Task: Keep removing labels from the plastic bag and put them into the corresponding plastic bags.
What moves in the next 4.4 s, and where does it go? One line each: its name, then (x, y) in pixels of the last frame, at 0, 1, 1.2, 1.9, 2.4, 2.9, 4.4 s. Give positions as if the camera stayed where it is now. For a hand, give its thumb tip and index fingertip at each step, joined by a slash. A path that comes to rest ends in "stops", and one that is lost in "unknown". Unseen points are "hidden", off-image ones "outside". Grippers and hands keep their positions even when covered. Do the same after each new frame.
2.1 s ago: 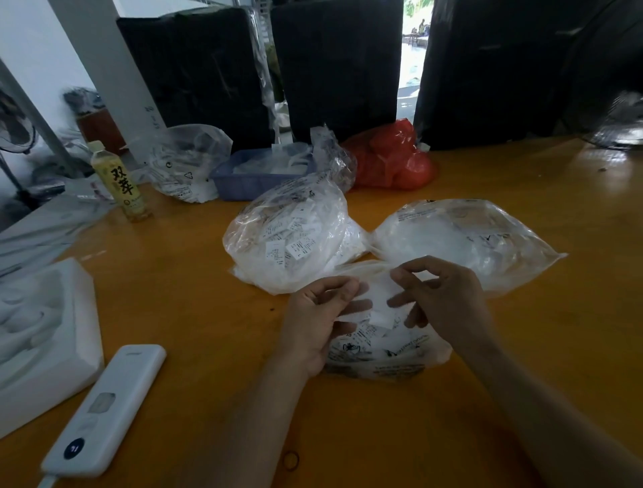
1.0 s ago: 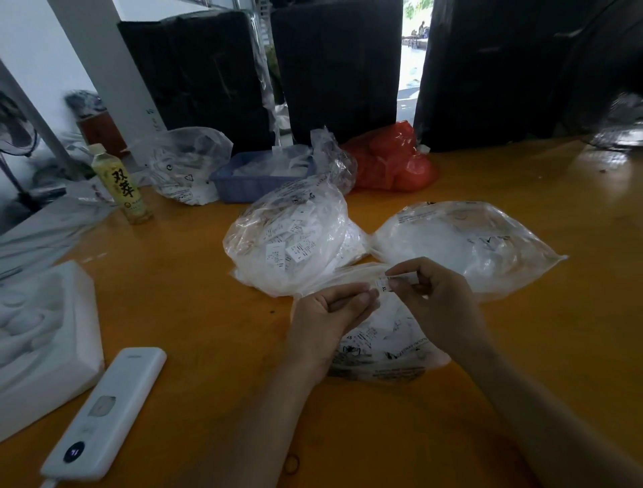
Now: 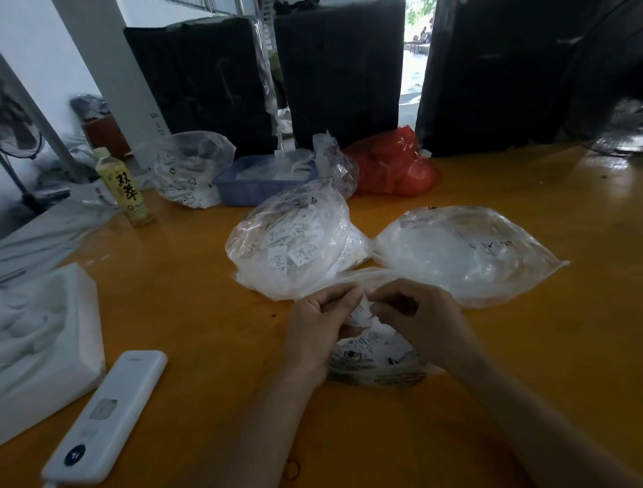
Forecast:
small clear plastic pouch: hidden hidden hidden (384, 290) (375, 293) (371, 299) (381, 285)
left hand: (363, 290)/(362, 282) (290, 256)/(318, 234) (286, 249)/(308, 229) (376, 283)/(389, 289) (358, 288)/(375, 286) (365, 286)/(366, 287) (362, 288)/(367, 286)
right hand: (371, 306)/(368, 294) (458, 267)/(452, 267) (464, 274)/(463, 268) (378, 297)/(378, 284) (387, 282)/(387, 284) (379, 292)/(380, 294) (397, 280)/(394, 287)

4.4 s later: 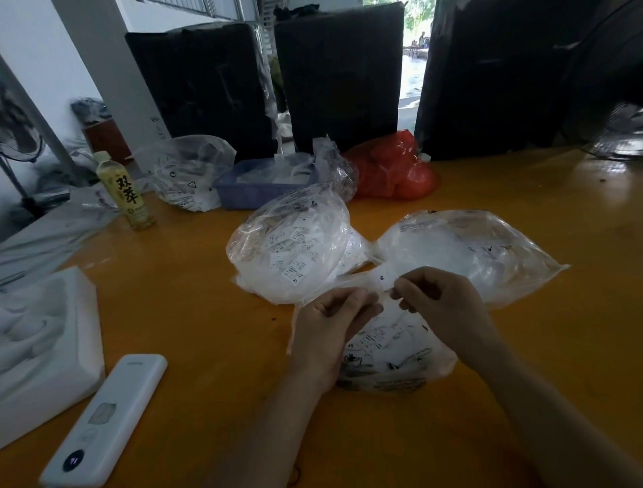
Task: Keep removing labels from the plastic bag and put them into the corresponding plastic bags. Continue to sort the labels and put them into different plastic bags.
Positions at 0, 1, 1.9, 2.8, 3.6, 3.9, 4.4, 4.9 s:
white printed label: hidden (414, 282) (391, 303) (363, 314) (287, 234) hidden hidden hidden
small clear plastic pouch: (382, 289) (374, 306) (378, 314) (363, 314) (287, 234) hidden hidden hidden
left hand: (363, 291)/(367, 290) (365, 297)/(371, 288) (371, 301)/(376, 295) (359, 287)/(364, 287) (284, 239)/(279, 217) (286, 263)/(310, 244) (316, 268)/(338, 256) (382, 297)/(378, 283)
right hand: (397, 283)/(394, 291) (423, 267)/(412, 259) (384, 301)/(380, 265) (376, 302)/(374, 298) (459, 265)/(457, 250) (470, 282)/(459, 276) (474, 255)/(473, 250) (388, 297)/(380, 287)

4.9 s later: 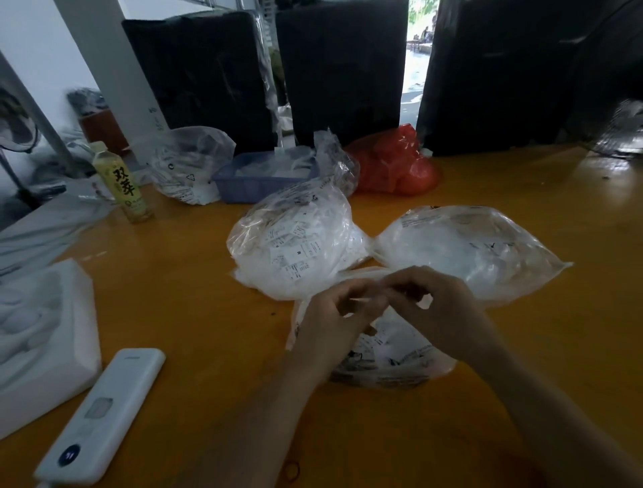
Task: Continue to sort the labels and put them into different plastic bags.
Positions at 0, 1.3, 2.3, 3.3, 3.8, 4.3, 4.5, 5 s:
white printed label: hidden hidden (400, 274) (388, 294) (381, 298) (375, 296) (352, 250) hidden
small clear plastic pouch: (380, 296) (354, 286) (375, 297) (377, 301) (379, 298) (375, 296) (352, 250) hidden
left hand: (384, 293)/(380, 279) (347, 275)/(350, 272) (366, 292)/(371, 283) (372, 297)/(373, 285) (366, 294)/(371, 287) (371, 291)/(370, 279) (340, 260)/(341, 234) (306, 257)/(329, 249)
right hand: (389, 293)/(382, 283) (369, 318)/(365, 315) (410, 272)/(403, 259) (398, 287)/(386, 279) (398, 284)/(400, 270) (391, 289)/(387, 280) (421, 263)/(418, 256) (448, 279)/(449, 269)

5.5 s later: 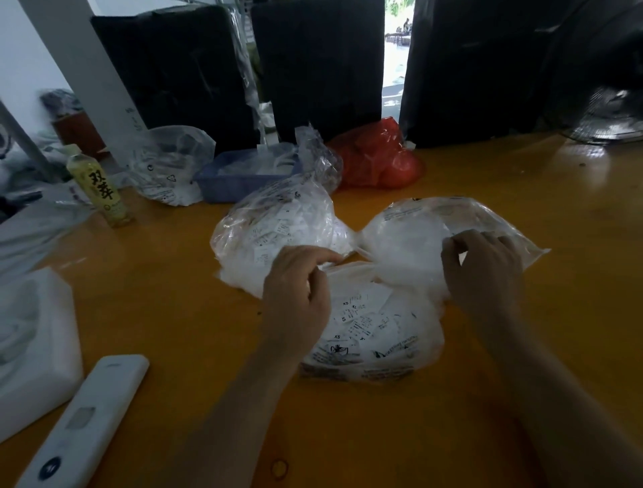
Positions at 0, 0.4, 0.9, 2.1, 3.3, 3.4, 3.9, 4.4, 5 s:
white printed label: hidden hidden hidden hidden (392, 261) (400, 258) (391, 256) (377, 272) (363, 293)
small clear plastic pouch: hidden (405, 254) (340, 292) (356, 283) (348, 297) (350, 300) (356, 296) (357, 291) (358, 297)
left hand: (310, 262)/(333, 252) (344, 273)/(359, 270) (334, 274)/(343, 272) (353, 273)/(352, 272) (345, 284)/(346, 281) (348, 285)/(350, 280) (362, 290)/(357, 282) (360, 289)/(354, 277) (351, 287)/(352, 279)
right hand: (450, 237)/(452, 248) (419, 242)/(412, 257) (425, 241)/(424, 242) (368, 272)/(373, 286) (395, 262)/(408, 239) (400, 260)/(406, 245) (394, 263)/(397, 256) (389, 273)/(388, 268) (372, 282)/(371, 273)

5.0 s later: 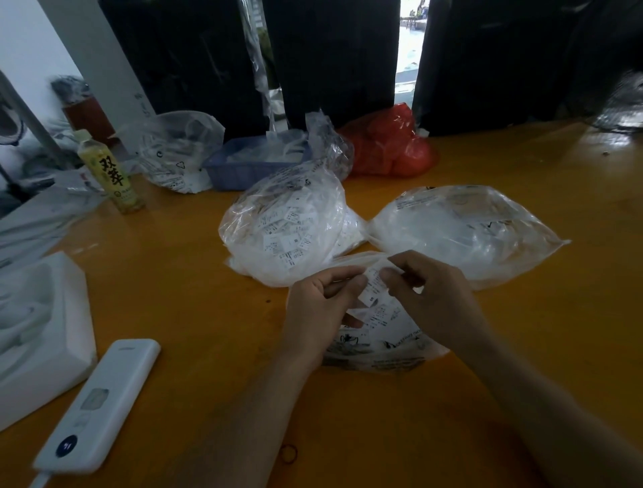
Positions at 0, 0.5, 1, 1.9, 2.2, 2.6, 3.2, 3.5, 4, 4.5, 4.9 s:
white printed label: (375, 283) (366, 280) (288, 224) hidden hidden hidden hidden hidden hidden hidden hidden
small clear plastic pouch: (370, 287) (366, 280) (288, 224) hidden hidden hidden hidden hidden hidden hidden hidden
white printed label: hidden hidden hidden hidden hidden hidden hidden (382, 294) (404, 255) (389, 266) (392, 266)
small clear plastic pouch: hidden hidden hidden (384, 263) (370, 274) (370, 276) (350, 273) (355, 280) (368, 281) (373, 283) (371, 286)
left hand: (362, 277)/(364, 268) (359, 274)/(360, 263) (276, 223)/(279, 207) (387, 267)/(389, 268) (358, 276)/(366, 280) (358, 277)/(357, 274) (348, 280)/(349, 268) (347, 272)/(353, 269) (360, 279)/(367, 272) stops
right hand: (384, 272)/(383, 263) (381, 275)/(381, 266) (462, 251)/(458, 234) (400, 261)/(389, 253) (384, 268)/(376, 264) (384, 269)/(379, 277) (366, 299)/(370, 284) (368, 291)/(376, 286) (396, 257)/(395, 233) (382, 270)/(389, 242) (387, 269)/(387, 246)

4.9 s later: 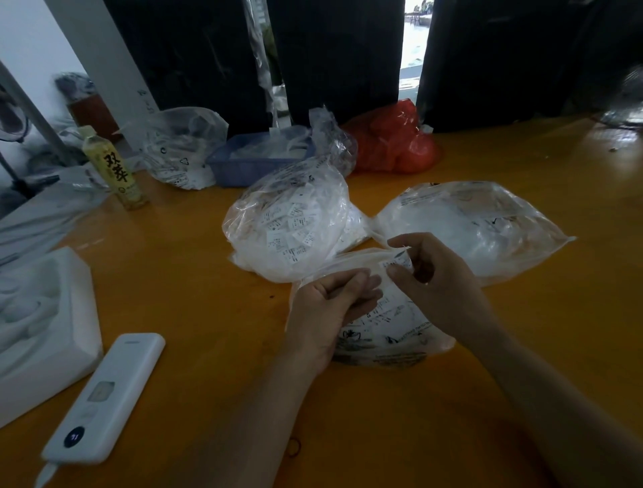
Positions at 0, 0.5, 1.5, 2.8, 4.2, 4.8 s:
white printed label: (396, 262) (388, 272) (395, 265) (368, 286) hidden hidden
small clear plastic pouch: hidden hidden hidden hidden (410, 246) (383, 270)
left hand: (364, 274)/(369, 268) (361, 277)/(365, 270) (369, 282)/(369, 271) (363, 275)/(362, 265) (380, 250)/(379, 238) (376, 280)/(378, 276)
right hand: (390, 265)/(391, 242) (381, 276)/(389, 250) (397, 264)/(394, 259) (379, 276)/(376, 267) (420, 238)/(405, 237) (394, 261)/(386, 265)

